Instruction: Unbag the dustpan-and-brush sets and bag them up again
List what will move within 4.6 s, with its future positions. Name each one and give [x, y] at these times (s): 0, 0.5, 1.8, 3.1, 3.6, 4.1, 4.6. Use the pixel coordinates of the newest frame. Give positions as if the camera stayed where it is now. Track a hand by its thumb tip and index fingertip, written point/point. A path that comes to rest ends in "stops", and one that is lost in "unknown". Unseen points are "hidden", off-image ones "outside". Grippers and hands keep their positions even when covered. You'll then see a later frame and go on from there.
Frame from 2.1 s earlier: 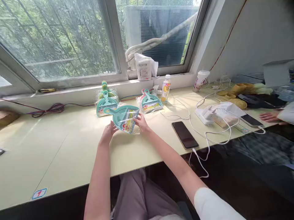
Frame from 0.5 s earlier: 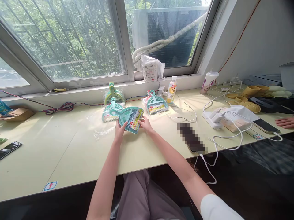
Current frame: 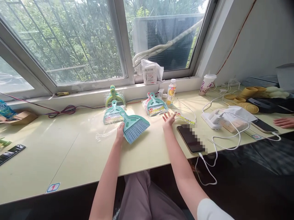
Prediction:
teal dustpan: [134, 126] [135, 129] [129, 133] [144, 135] [143, 141] [141, 139] [141, 130]
teal hand brush with blue bristles: [133, 125] [134, 128] [152, 128] [141, 135] [142, 139] [140, 138] [141, 129]
left hand: [125, 122]/[127, 121] [130, 123]/[131, 120] [121, 127]/[121, 128] [135, 130]/[132, 134] [136, 129]/[133, 133] [138, 129]/[136, 133] [135, 128]/[136, 129]
right hand: [176, 114]/[172, 111] [137, 122]/[136, 119] [149, 121]/[151, 122] [138, 126]/[139, 126] [138, 129]/[142, 131] [138, 128]/[140, 129] [148, 116]/[147, 118]

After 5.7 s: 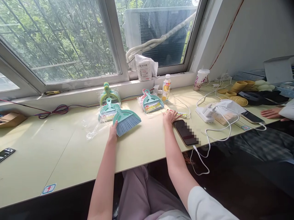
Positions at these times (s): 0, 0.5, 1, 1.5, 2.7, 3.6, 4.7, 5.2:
colourful paper label: [178, 115] [167, 113] [165, 114] [164, 117] [133, 118] [131, 121] [131, 123] [131, 120]
clear plastic bag: [94, 128] [94, 128] [94, 128] [94, 128] [94, 128] [94, 128] [105, 115] [108, 110]
left hand: [117, 120]/[119, 121] [119, 120]/[120, 121] [119, 120]/[121, 121] [116, 120]/[119, 121] [122, 120]/[125, 120] [122, 121]/[124, 119] [110, 127]/[107, 115] [114, 123]/[112, 115]
right hand: [165, 113]/[168, 113] [166, 114]/[164, 113] [162, 114]/[162, 112] [155, 116]/[156, 116] [132, 119]/[133, 110] [133, 119]/[135, 118] stops

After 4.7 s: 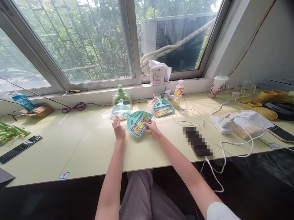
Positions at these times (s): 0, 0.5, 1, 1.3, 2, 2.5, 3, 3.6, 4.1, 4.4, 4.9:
teal dustpan: [138, 122] [140, 120] [137, 122] [138, 122] [138, 120] [139, 120] [140, 120] [140, 118] stops
teal hand brush with blue bristles: [138, 122] [139, 119] [137, 122] [138, 122] [138, 120] [139, 120] [139, 120] [139, 117] stops
clear plastic bag: [117, 114] [121, 110] [120, 113] [124, 115] [136, 119] [137, 119] stops
left hand: [120, 126]/[119, 115] [125, 122]/[124, 115] [118, 120]/[119, 117] [125, 121]/[124, 117] [135, 126]/[137, 123] [134, 125]/[137, 121] [136, 125]/[137, 121] [138, 124]/[128, 116] [134, 124]/[134, 119] [132, 126]/[136, 123] [132, 127]/[137, 122]

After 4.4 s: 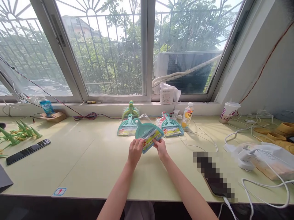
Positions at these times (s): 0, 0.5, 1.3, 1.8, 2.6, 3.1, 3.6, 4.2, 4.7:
teal dustpan: [148, 134] [148, 135] [139, 142] [145, 135] [150, 133] [145, 133] [141, 136] [147, 138] [152, 132]
teal hand brush with blue bristles: [147, 134] [148, 134] [138, 141] [145, 134] [149, 132] [145, 133] [141, 135] [146, 137] [152, 131]
colourful paper label: [151, 140] [152, 140] [147, 144] [148, 140] [152, 138] [147, 138] [143, 139] [148, 143] [152, 138]
clear plastic bag: [148, 135] [148, 136] [139, 143] [145, 136] [150, 134] [145, 138] [141, 138] [147, 140] [152, 133]
left hand: [141, 143]/[145, 140] [141, 144]/[146, 140] [141, 145]/[147, 135] [139, 137]/[123, 130] [148, 140]/[148, 137] [141, 139]/[140, 135] [136, 140]/[138, 139] [142, 143]/[142, 140] [151, 153]/[139, 130]
right hand: [152, 138]/[153, 137] [152, 138]/[153, 137] [145, 143]/[146, 141] [150, 137]/[151, 136] [155, 136]/[155, 135] [152, 135]/[150, 137] [155, 138]/[154, 139] [157, 139]/[157, 133] [160, 135]/[161, 132]

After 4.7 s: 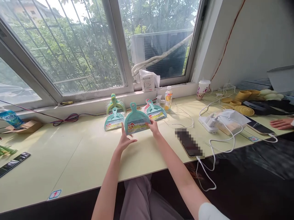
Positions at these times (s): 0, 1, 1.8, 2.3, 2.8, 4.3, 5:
teal dustpan: [137, 121] [169, 108] [158, 115] [153, 112] [149, 113] [150, 117] [141, 105]
teal hand brush with blue bristles: [137, 120] [169, 107] [158, 114] [153, 111] [149, 113] [150, 117] [141, 104]
colourful paper label: [137, 126] [169, 113] [159, 119] [154, 116] [150, 119] [152, 123] [142, 110]
clear plastic bag: [137, 123] [169, 109] [158, 116] [153, 113] [149, 115] [150, 119] [141, 106]
stack of bagged pink and teal dustpan sets: [155, 111] [155, 111] [150, 110] [149, 109] [145, 109] [145, 114] [139, 98]
left hand: [137, 140]/[123, 123] [153, 122]/[154, 122] [150, 118]/[146, 115] unknown
right hand: [144, 123]/[145, 120] [176, 111]/[178, 110] [167, 117]/[167, 114] [160, 114]/[161, 108] [157, 115]/[155, 109] [157, 119]/[157, 116] [147, 108]/[148, 100]

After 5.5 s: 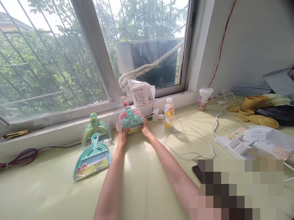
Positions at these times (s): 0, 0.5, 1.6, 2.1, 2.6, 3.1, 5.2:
teal dustpan: [132, 122] [133, 122] [133, 122] [136, 124] [134, 132] [130, 130] [131, 127]
teal hand brush with blue bristles: [132, 121] [133, 121] [133, 122] [136, 124] [134, 131] [130, 129] [131, 126]
colourful paper label: [133, 129] [134, 129] [134, 129] [137, 132] [134, 143] [130, 139] [132, 134]
clear plastic bag: [132, 123] [133, 123] [134, 123] [135, 126] [134, 134] [130, 132] [132, 129]
stack of bagged pink and teal dustpan sets: [130, 117] [131, 117] [132, 118] [135, 121] [132, 129] [129, 127] [131, 124]
bagged teal dustpan set: [93, 159] [93, 159] [93, 159] [93, 159] [96, 168] [98, 167] hidden
left hand: [126, 128]/[118, 124] [124, 127]/[117, 123] [125, 126]/[119, 123] [111, 148]/[99, 144] [106, 173]/[101, 165] [78, 180]/[72, 178] unknown
right hand: [141, 126]/[143, 117] [140, 125]/[145, 116] [141, 121]/[146, 117] [142, 137]/[144, 126] [139, 148]/[133, 140] [135, 128]/[136, 118] [132, 150]/[127, 143]

